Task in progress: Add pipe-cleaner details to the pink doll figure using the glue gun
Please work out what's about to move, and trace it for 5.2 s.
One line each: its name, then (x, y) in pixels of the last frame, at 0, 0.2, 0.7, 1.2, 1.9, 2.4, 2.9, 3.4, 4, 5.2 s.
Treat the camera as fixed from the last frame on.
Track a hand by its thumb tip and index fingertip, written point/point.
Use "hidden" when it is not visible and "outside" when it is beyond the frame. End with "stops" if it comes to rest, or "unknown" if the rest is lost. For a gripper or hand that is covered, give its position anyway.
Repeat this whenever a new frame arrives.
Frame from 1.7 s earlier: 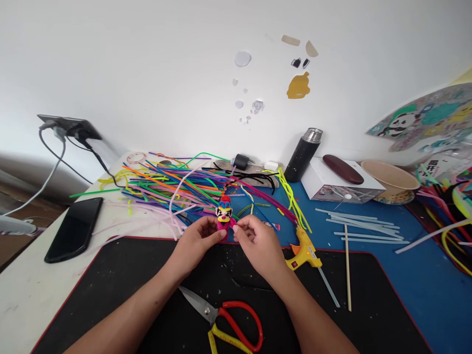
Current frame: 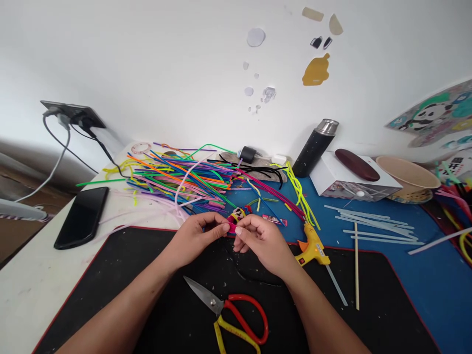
right hand: (234, 228)/(236, 232) (234, 229)/(232, 226) (232, 233)/(226, 228) (231, 234)/(229, 235) (235, 232)/(229, 226) (236, 231)/(233, 228) (236, 230)/(232, 229) (236, 230)/(231, 231) (235, 231)/(232, 230) (236, 224)/(234, 226)

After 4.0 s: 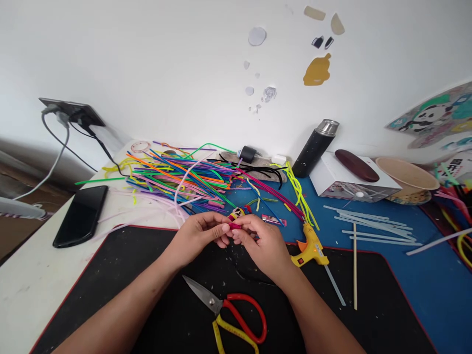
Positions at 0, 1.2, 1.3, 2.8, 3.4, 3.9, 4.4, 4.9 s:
left hand: (234, 227)/(232, 228) (231, 222)/(224, 226) (232, 222)/(224, 226) (230, 222)/(234, 218) (235, 232)/(234, 222) (234, 230)/(235, 222) (234, 222)/(229, 228) (232, 221)/(229, 227)
right hand: (235, 231)/(232, 230) (236, 224)/(234, 226) (234, 225)/(233, 226) (235, 224)/(236, 231) stops

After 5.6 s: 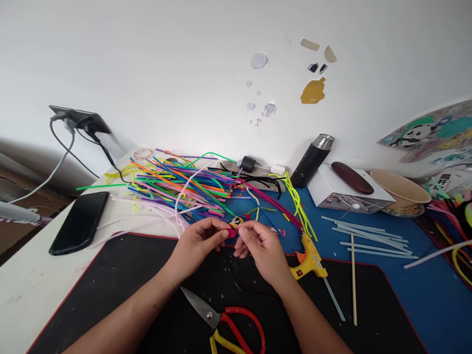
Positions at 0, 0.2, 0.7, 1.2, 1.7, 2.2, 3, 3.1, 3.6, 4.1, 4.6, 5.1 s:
small pink pipe-cleaner piece: (232, 234) (232, 236) (231, 233) (231, 235) (230, 235) (227, 233) (200, 204) (199, 203) (202, 205) (203, 207) (210, 211) (209, 211)
long magenta pipe cleaner: hidden hidden hidden hidden hidden hidden (263, 196) (260, 195) (261, 194) (262, 198) (269, 197) (267, 236)
left hand: (232, 232)/(230, 232) (233, 234)/(233, 232) (229, 226)/(231, 230) (233, 233)/(230, 236) (233, 234)/(231, 234) (229, 231)/(227, 236) (198, 202)/(198, 207) (197, 202)/(197, 207) (199, 203)/(199, 208) (201, 204)/(202, 210) (207, 209)/(208, 214) (210, 214)/(214, 213)
right hand: (239, 228)/(235, 234) (234, 232)/(233, 238) (236, 230)/(236, 237) (234, 232)/(233, 236) (231, 234)/(232, 239) (230, 230)/(229, 235) (266, 200)/(263, 201) (264, 198)/(260, 199) (264, 197)/(263, 200) (265, 199)/(263, 200) (267, 191)/(267, 194) (252, 208)/(250, 206)

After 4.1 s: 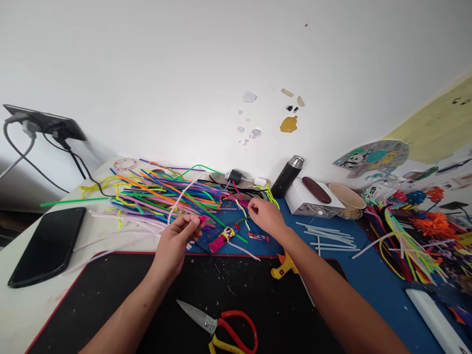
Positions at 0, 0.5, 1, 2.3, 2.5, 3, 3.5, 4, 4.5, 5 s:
small pink pipe-cleaner piece: (202, 220) (208, 224) (208, 224) (222, 238) (223, 239) (221, 237) (219, 234) (221, 237) stops
long magenta pipe cleaner: (249, 208) (256, 208) (258, 243) (234, 274) stops
left hand: (202, 218)/(199, 223) (208, 223)/(206, 226) (211, 227)/(211, 225) (224, 239)/(223, 238) (225, 241)/(224, 239) (224, 239)/(223, 239) (221, 235)/(220, 235) (223, 239)/(221, 238) (225, 241)/(226, 235) (224, 240)/(226, 234)
right hand: (252, 209)/(250, 211) (254, 202)/(254, 205) (245, 219)/(242, 217) (222, 250)/(220, 253) (222, 249)/(219, 253) (222, 249)/(220, 254) (225, 246)/(223, 251) (222, 248)/(219, 253) stops

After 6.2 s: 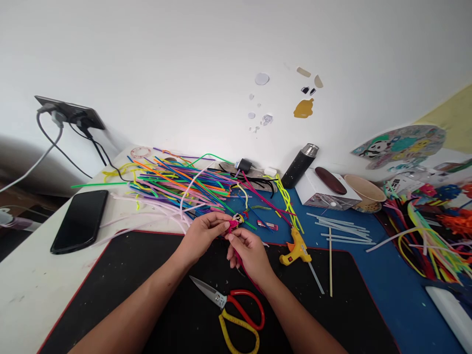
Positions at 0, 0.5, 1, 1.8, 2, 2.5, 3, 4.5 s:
small pink pipe-cleaner piece: (233, 224) (233, 225) (232, 226) (234, 228) (233, 227) (233, 228) (233, 227) (215, 222)
long magenta pipe cleaner: (239, 259) (239, 259) (239, 260) (240, 259) (240, 259) (240, 259) (239, 260) (246, 271)
left hand: (234, 224)/(234, 221) (234, 224)/(234, 220) (233, 225)/(232, 223) (234, 228)/(235, 223) (234, 231)/(234, 222) (234, 230)/(233, 222) (233, 227)/(233, 221) (212, 220)/(217, 220)
right hand: (228, 233)/(227, 241) (228, 234)/(227, 242) (228, 235)/(227, 242) (229, 234)/(228, 242) (229, 234)/(228, 242) (229, 235)/(229, 243) (229, 235)/(229, 243) (236, 245)/(235, 253)

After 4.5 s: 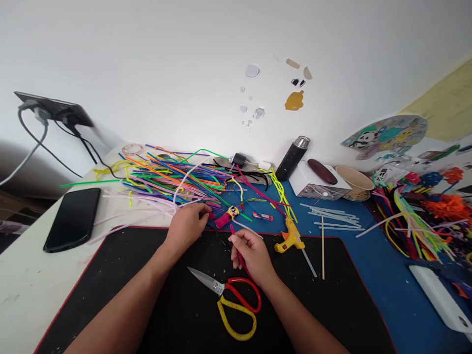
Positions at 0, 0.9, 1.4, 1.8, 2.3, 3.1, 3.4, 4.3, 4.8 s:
long magenta pipe cleaner: (241, 259) (239, 256) (241, 265) (241, 264) (239, 275) (236, 278) (236, 277) (237, 275) (239, 273)
yellow glue gun: (291, 237) (291, 237) (292, 233) (291, 233) (286, 219) (240, 203) (241, 202) (238, 198) (234, 198)
left hand: (207, 214)/(212, 213) (234, 226)/(230, 230) (228, 217)/(226, 221) (228, 218)/(226, 221) (236, 229)/(236, 231) (232, 222)/(232, 226) (231, 222)/(230, 225) (233, 222)/(231, 229) (240, 229)/(237, 235)
right hand: (231, 235)/(230, 243) (230, 231)/(227, 239) (280, 247)/(274, 239) (283, 250)/(276, 238) (286, 245)/(274, 230) (248, 239)/(230, 215) (243, 245)/(231, 217) (235, 225)/(242, 225) (235, 220)/(241, 211)

